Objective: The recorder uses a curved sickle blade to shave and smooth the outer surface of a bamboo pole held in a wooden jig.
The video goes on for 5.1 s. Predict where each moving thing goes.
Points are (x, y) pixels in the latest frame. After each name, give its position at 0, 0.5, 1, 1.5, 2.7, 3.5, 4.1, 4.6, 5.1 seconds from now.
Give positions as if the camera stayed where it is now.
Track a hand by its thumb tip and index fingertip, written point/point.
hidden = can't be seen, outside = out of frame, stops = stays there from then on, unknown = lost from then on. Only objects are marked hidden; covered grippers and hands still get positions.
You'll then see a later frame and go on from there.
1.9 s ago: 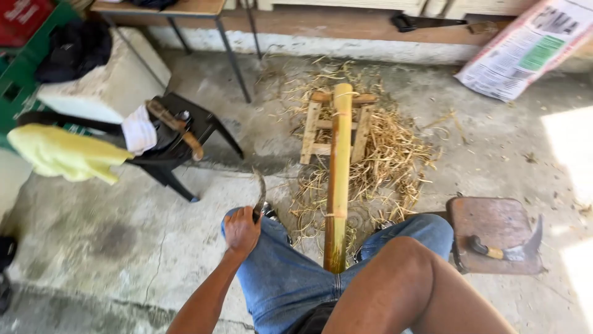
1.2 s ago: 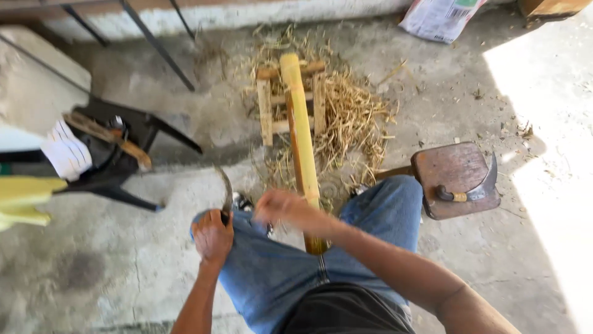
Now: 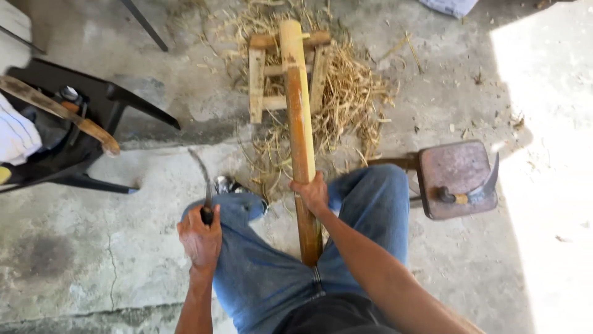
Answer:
curved sickle with black handle: (208, 186) (227, 136) (292, 75) (294, 69) (302, 184) (291, 75) (302, 158) (293, 126) (294, 124)
bamboo pole: (301, 144) (298, 124) stops
left hand: (219, 208)/(205, 208) (236, 155)/(230, 159) (289, 74)/(280, 81) (293, 66)/(279, 71) (296, 180)/(283, 180) (282, 74)/(274, 73) (296, 159)/(285, 153) (286, 124)/(275, 131) (280, 76)/(273, 78)
right hand: (290, 181)/(312, 175) (324, 155)/(329, 156) (311, 77)/(311, 83) (308, 72)/(310, 82) (322, 185)/(326, 191) (306, 75)/(308, 80) (320, 167)/(328, 175) (312, 126)/(312, 133) (309, 79)/(308, 79)

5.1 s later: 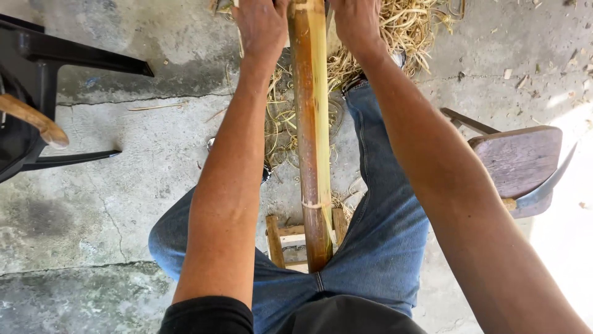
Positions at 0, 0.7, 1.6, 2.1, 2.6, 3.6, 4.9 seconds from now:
curved sickle with black handle: (309, 96) (310, 88) (317, 121) (312, 128) (314, 131) (317, 136) (318, 154)
left hand: outside (302, 81)/(285, 78) (308, 127)/(291, 119) (303, 133)/(288, 127) outside (308, 169)/(292, 166) (305, 167)/(289, 166)
right hand: outside (334, 84)/(341, 94) (339, 124)/(350, 134) (335, 133)/(340, 138) outside (342, 145)/(343, 145) (337, 154)/(341, 157)

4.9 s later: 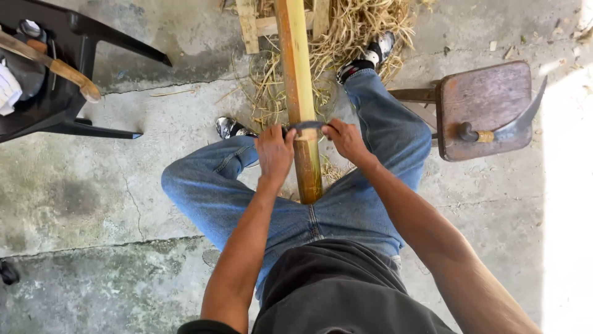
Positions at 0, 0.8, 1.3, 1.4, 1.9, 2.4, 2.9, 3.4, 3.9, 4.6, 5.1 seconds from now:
curved sickle with black handle: (306, 125) (299, 159) (301, 163) (301, 139) (307, 129) (304, 142) outside outside (293, 106) outside (285, 51)
left hand: (295, 131)/(282, 133) (290, 165)/(279, 165) (291, 166)/(281, 168) (291, 146)/(282, 151) (296, 136)/(284, 139) (293, 149)/(283, 146) (277, 2)/(267, 11) outside (284, 110)/(275, 109) outside (277, 52)/(268, 55)
right hand: (323, 129)/(327, 133) (320, 156)/(328, 158) (322, 165)/(330, 172) (321, 137)/(330, 145) (326, 128)/(334, 132) (323, 149)/(326, 153) outside/(316, 11) outside/(318, 2) (313, 113)/(319, 115) outside (303, 49)/(316, 61)

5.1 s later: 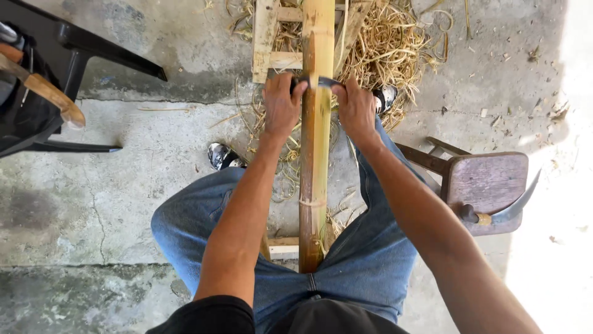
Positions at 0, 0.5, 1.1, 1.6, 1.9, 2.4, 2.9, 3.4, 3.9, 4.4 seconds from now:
curved sickle with black handle: (314, 82) (305, 174) (313, 1) (307, 123) (301, 191) outside (308, 76) (299, 213) outside (314, 108)
left hand: (306, 83)/(294, 82) (294, 173)/(286, 166) outside (296, 125)/(286, 119) (288, 194)/(280, 189) outside (297, 77)/(287, 74) (287, 201)/(279, 197) outside (304, 111)/(290, 105)
right hand: (335, 84)/(346, 97) (326, 186)/(334, 190) (333, 0)/outside (327, 128)/(339, 140) (322, 197)/(334, 203) outside/(348, 8) (328, 79)/(340, 92) (322, 212)/(329, 218) outside/(347, 14) (334, 110)/(344, 123)

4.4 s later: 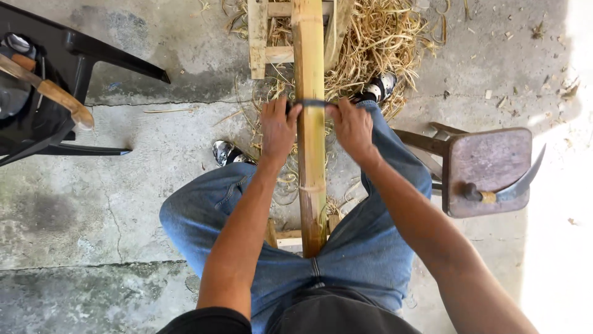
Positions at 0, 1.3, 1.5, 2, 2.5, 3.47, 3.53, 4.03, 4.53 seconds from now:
curved sickle with black handle: (310, 103) (279, 159) (242, 141) (245, 142) (315, 74) (312, 83) (314, 107) (306, 106) (303, 2)
bamboo pole: (311, 113) (311, 113) (315, 98) (316, 92) (318, 112) stops
left hand: (301, 106)/(288, 102) (263, 184)/(257, 187) (235, 169)/(243, 178) (237, 185)/(246, 192) (304, 77)/(292, 88) (303, 87)/(289, 89) (305, 113)/(292, 115) (296, 107)/(284, 106) (292, 2)/(280, 6)
right hand: (330, 104)/(340, 116) (345, 170)/(342, 171) (296, 150)/(324, 140) (304, 165)/(308, 156) (339, 75)/(339, 79) (334, 86)/(341, 98) (335, 114)/(342, 124) (331, 110)/(336, 112) (329, 1)/(332, 6)

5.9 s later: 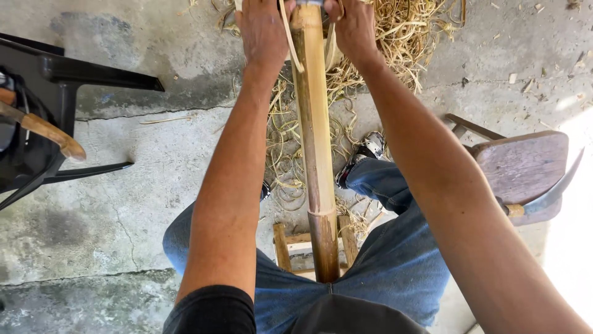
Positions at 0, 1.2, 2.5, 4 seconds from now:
curved sickle with black handle: (308, 2) (310, 36) (319, 211) (327, 203)
left hand: outside/(279, 0) (303, 50)/(285, 55) (308, 216)/(294, 212) (319, 213)/(305, 209)
right hand: (342, 4)/(334, 4) (344, 40)/(340, 50) (334, 208)/(343, 207) (341, 199)/(345, 195)

